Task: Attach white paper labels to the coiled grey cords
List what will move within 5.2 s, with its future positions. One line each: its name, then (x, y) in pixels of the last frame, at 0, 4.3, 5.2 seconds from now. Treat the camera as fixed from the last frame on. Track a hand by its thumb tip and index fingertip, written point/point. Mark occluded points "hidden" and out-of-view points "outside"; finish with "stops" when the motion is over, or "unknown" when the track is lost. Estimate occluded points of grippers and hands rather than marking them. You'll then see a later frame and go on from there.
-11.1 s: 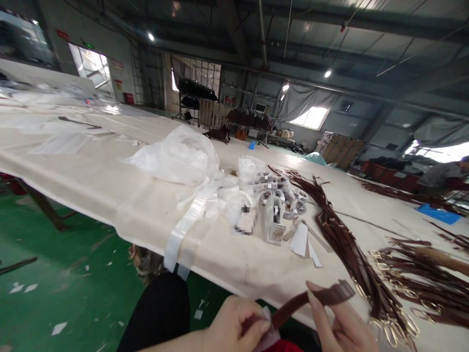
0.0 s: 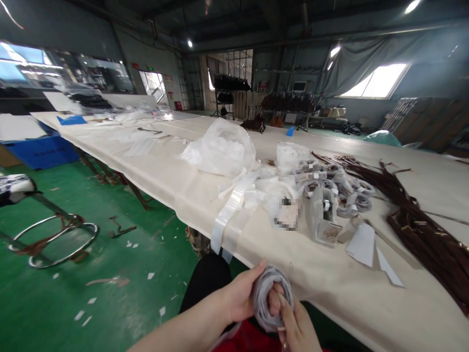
brown leather belt with gold buckle: (273, 298) hidden outside
clear plastic sleeve: (273, 298) hidden outside
right hand: (278, 308)/(273, 290) (370, 271)/(368, 278) unknown

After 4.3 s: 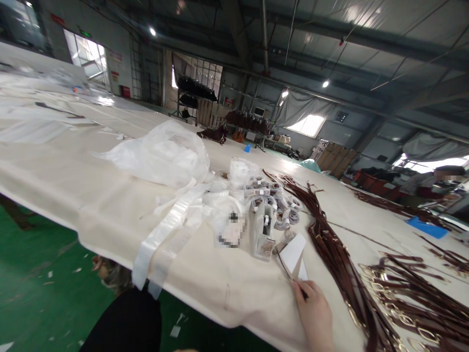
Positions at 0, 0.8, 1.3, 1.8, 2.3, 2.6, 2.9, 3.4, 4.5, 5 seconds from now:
brown leather belt with gold buckle: hidden outside outside outside outside outside outside outside outside (207, 351)
clear plastic sleeve: hidden outside outside outside outside outside outside outside outside (207, 351)
white paper label strip: (302, 275) hidden hidden outside outside outside outside outside outside outside

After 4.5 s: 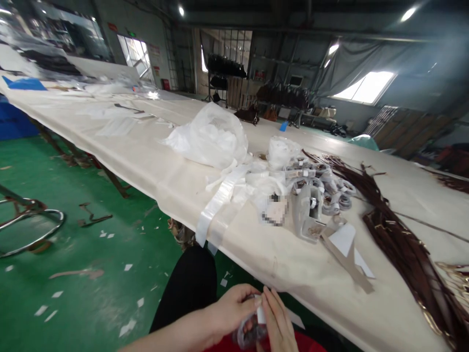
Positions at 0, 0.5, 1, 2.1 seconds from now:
brown leather belt with gold buckle: (251, 330) (265, 304) (261, 324) (254, 305)
clear plastic sleeve: (251, 331) (265, 305) (263, 323) (254, 307)
white paper label strip: (261, 313) (256, 303) (258, 297) (256, 296)
left hand: (264, 299)/(262, 305) (257, 296)/(261, 301) (254, 295)/(260, 309) (259, 288)/(260, 287)
right hand: (264, 331)/(263, 298) (327, 243)/(328, 235) unknown

